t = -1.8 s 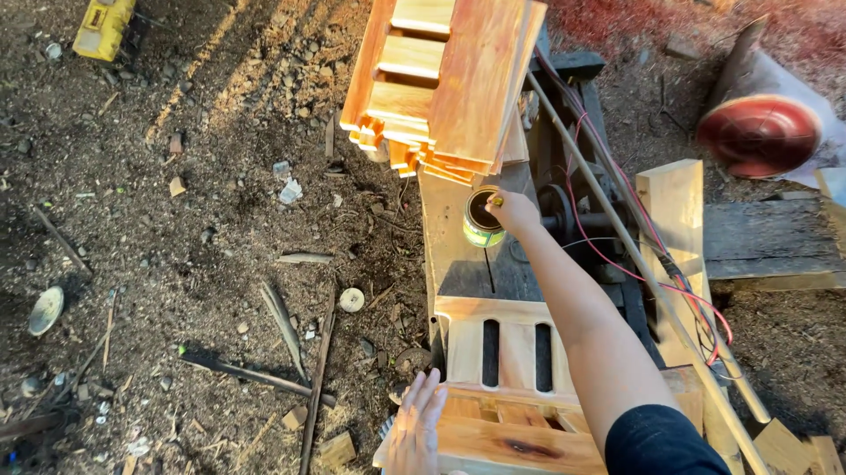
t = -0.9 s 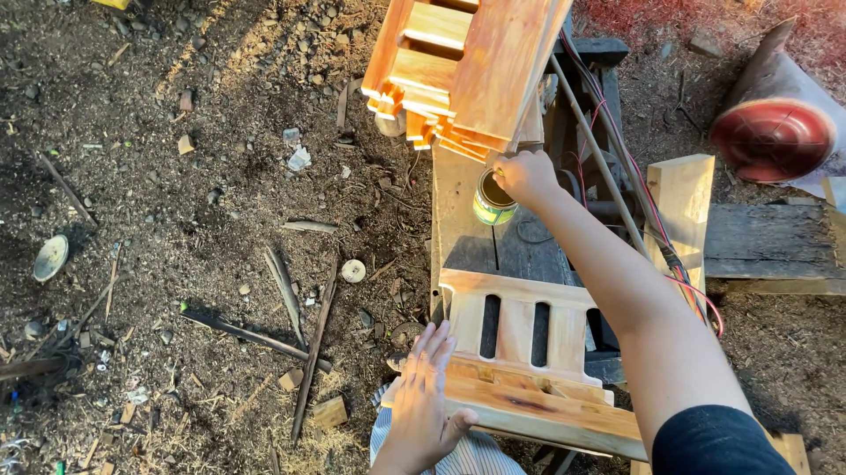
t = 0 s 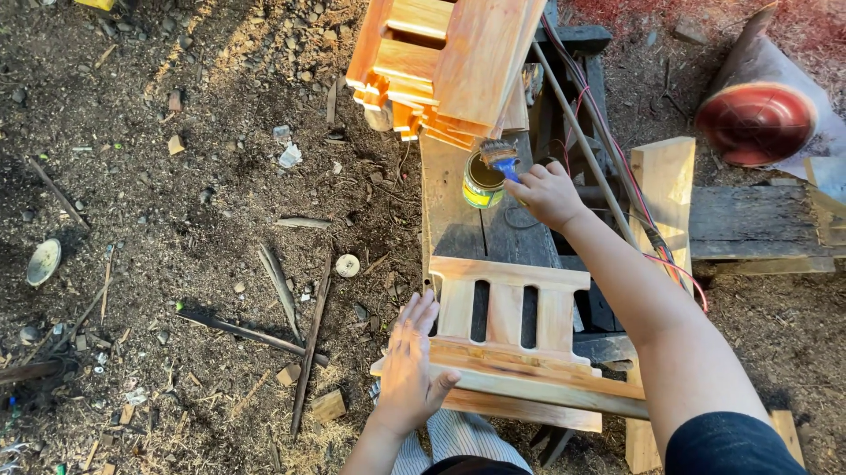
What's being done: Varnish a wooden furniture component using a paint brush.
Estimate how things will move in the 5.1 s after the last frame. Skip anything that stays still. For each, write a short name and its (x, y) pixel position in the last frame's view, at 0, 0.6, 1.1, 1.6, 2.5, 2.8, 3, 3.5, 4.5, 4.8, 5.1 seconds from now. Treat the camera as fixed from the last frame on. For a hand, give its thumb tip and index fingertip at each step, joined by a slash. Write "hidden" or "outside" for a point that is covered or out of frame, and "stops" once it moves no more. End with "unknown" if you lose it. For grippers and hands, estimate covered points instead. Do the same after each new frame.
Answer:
blue-handled paint brush: (505, 164) (714, 200) outside outside (472, 404) (471, 399) (522, 408) (437, 385) (493, 407) (549, 432) (535, 433)
slotted wooden furniture assembly: (509, 363) (542, 384) (532, 392) (514, 396) (502, 383) (509, 382) (521, 385) (528, 387) (538, 393) stops
left hand: (461, 375)/(430, 302) (469, 361)/(457, 295) (466, 334)/(464, 300) (462, 337)/(458, 301) (460, 339)/(457, 299) (461, 338)/(458, 299) (463, 340)/(460, 301) stops
right hand: (514, 192)/(511, 185) (692, 269)/(679, 252) outside outside (496, 419)/(505, 410) (481, 402)/(487, 397) (529, 413)/(531, 408) (433, 399)/(427, 390) (486, 425)/(488, 418) (551, 439)/(551, 433) (529, 439)/(537, 441)

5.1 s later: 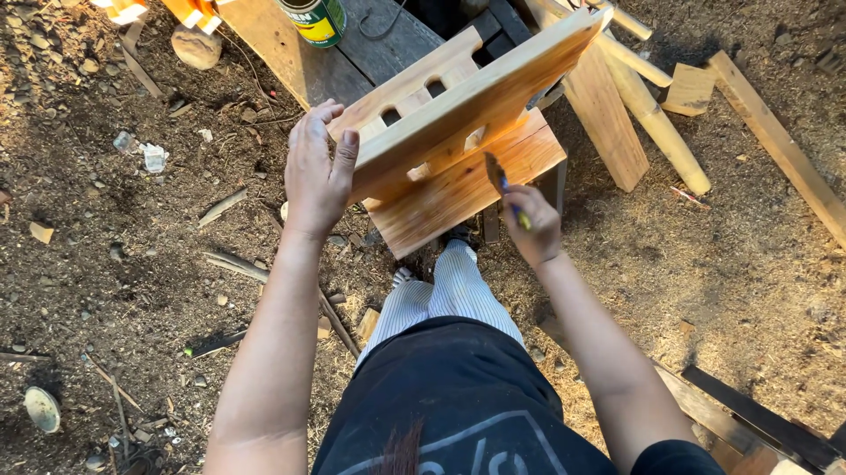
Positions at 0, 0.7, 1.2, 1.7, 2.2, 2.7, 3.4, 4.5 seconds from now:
blue-handled paint brush: (504, 187) (515, 203) (489, 196) (488, 177) (486, 173) (488, 179) (507, 173) (490, 167)
right hand: (503, 196)/(509, 191) (563, 229)/(554, 230) (504, 225)/(489, 227) (493, 201)/(484, 206) (493, 200)/(481, 203) (493, 206)/(482, 210) (513, 209)/(502, 213) (493, 206)/(502, 185)

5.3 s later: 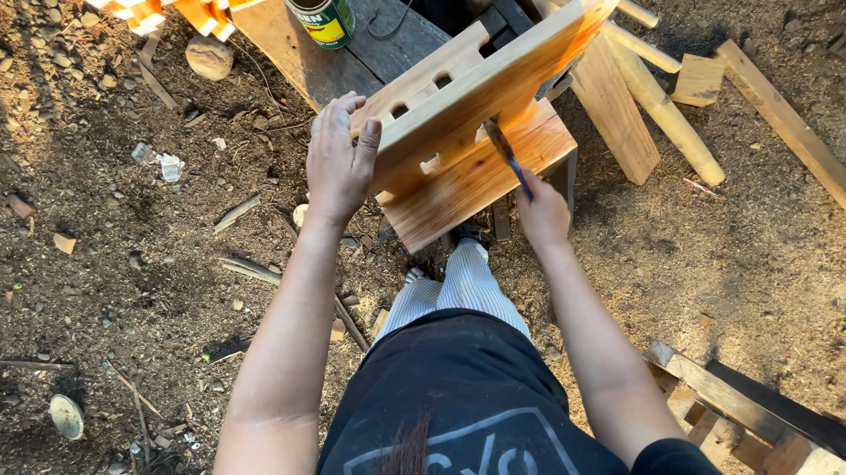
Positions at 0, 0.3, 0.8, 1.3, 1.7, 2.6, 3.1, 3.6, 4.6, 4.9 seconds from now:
blue-handled paint brush: (508, 156) (498, 152) (495, 154) (457, 197) (447, 194) (449, 195) (454, 198) (455, 206) (460, 173) (465, 175)
slotted wooden furniture assembly: (468, 119) (465, 120) (464, 119) (455, 121) (444, 121) (438, 122) (438, 117) (449, 116) (490, 104) (497, 99)
left hand: (378, 122)/(361, 101) (375, 122)/(357, 102) (370, 123)/(354, 103) (373, 123)/(358, 101) (379, 119)/(360, 96) (379, 120)/(357, 97) (376, 118)/(356, 95) (378, 116)/(361, 94) (382, 106)/(359, 93) (385, 102)/(359, 93)
right hand: (519, 191)/(523, 174) (513, 177)/(509, 163) (516, 177)/(516, 161) (476, 231)/(477, 226) (458, 226)/(458, 220) (456, 220)/(453, 219) (465, 221)/(455, 225) (470, 230)/(467, 230) (475, 187)/(476, 174) (470, 182)/(467, 174)

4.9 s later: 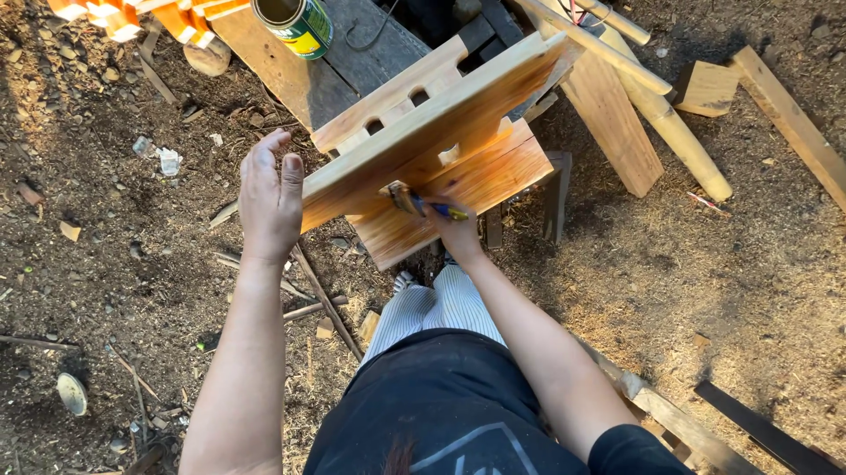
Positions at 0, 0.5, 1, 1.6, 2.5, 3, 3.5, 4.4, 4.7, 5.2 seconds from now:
blue-handled paint brush: (420, 205) (432, 212) (417, 218) (416, 215) (442, 223) (423, 204) (424, 209) (437, 203) (436, 199) (414, 227)
slotted wooden furniture assembly: (428, 146) (430, 143) (427, 143) (418, 148) (401, 172) (403, 165) (407, 164) (372, 161) (367, 156) (365, 162)
right hand: (425, 212)/(423, 203) (446, 220)/(444, 211) (426, 233)/(424, 225) (422, 233)/(420, 223) (470, 230)/(468, 230) (454, 218)/(442, 217) (451, 226)/(437, 223) (464, 219)/(454, 218) (462, 216)/(451, 213) (424, 236)/(439, 243)

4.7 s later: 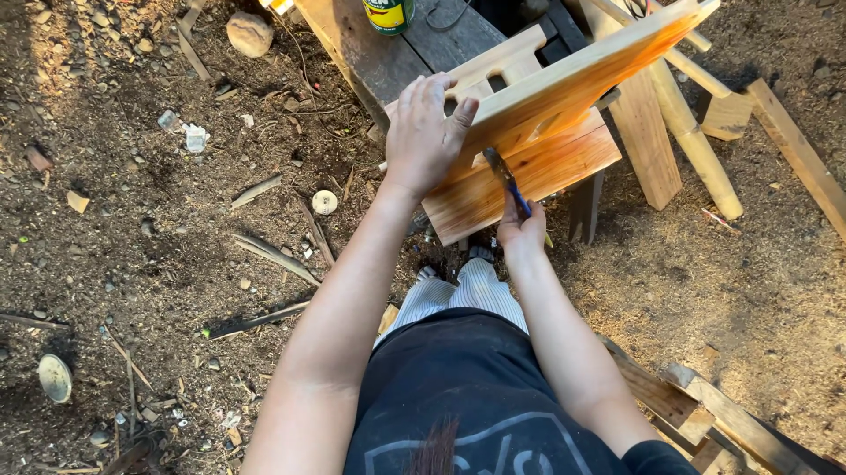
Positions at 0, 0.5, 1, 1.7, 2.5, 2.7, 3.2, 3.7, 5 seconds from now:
blue-handled paint brush: (510, 185) (522, 197) (512, 221) (509, 201) (489, 187) (484, 185) (501, 191) (551, 178) (576, 154)
slotted wooden furniture assembly: (524, 110) (519, 115) (531, 123) (529, 119) (526, 113) (523, 110) (534, 107) (555, 115) (541, 114)
left hand: (475, 104)/(448, 82) (473, 99)/(448, 79) (470, 99)/(446, 80) (472, 100)/(446, 105) (476, 108)/(448, 104) (477, 109)/(448, 105) (477, 105)/(456, 107) (463, 100)/(443, 108) (432, 87)/(421, 117)
right hand: (535, 203)/(524, 200) (533, 206)/(545, 214) (491, 237)/(503, 231) (495, 234)/(499, 229) (495, 214)/(485, 206) (491, 208)/(483, 201) (504, 210)/(501, 202) (562, 193)/(568, 189) (581, 169)/(593, 169)

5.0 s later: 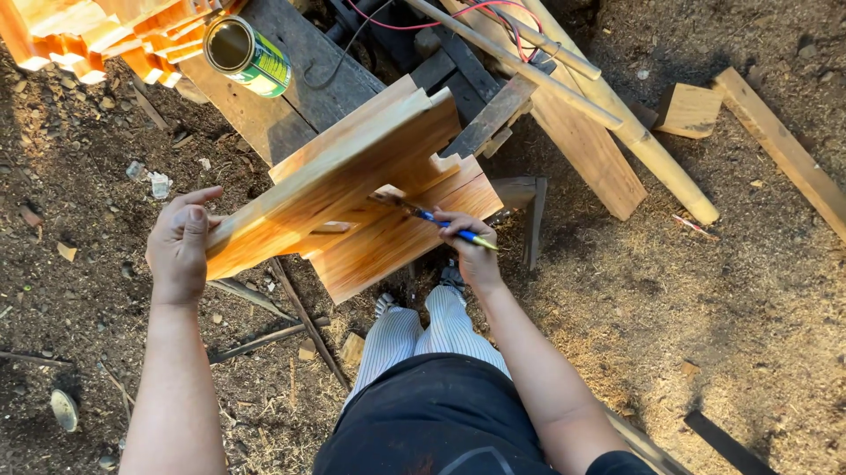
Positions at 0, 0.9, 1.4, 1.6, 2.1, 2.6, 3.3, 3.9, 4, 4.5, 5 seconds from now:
blue-handled paint brush: (428, 216) (404, 218) (396, 223) (399, 212) (408, 216) (403, 220) (415, 237) (399, 210) (402, 214) (416, 218) (416, 229)
slotted wooden furniture assembly: (366, 190) (351, 190) (336, 189) (321, 194) (281, 200) (274, 193) (278, 196) (286, 196) (287, 196) (291, 196) (310, 199)
left hand: (199, 205)/(220, 220) (196, 215)/(221, 228) (205, 214)/(227, 234) (205, 216)/(218, 238) (211, 216)/(224, 220) (235, 212)/(233, 198) (241, 207)/(236, 190) (245, 210)/(235, 189) (245, 209)/(236, 191) (250, 212)/(239, 193) (253, 212)/(237, 198)
right hand: (439, 231)/(445, 233) (407, 229)/(408, 225) (400, 241)/(391, 233) (402, 224)/(395, 217) (408, 220)/(406, 218) (394, 238)/(392, 236) (413, 250)/(412, 252) (397, 236)/(393, 232) (400, 236)/(396, 231) (415, 236)/(412, 233) (418, 243)/(413, 242)

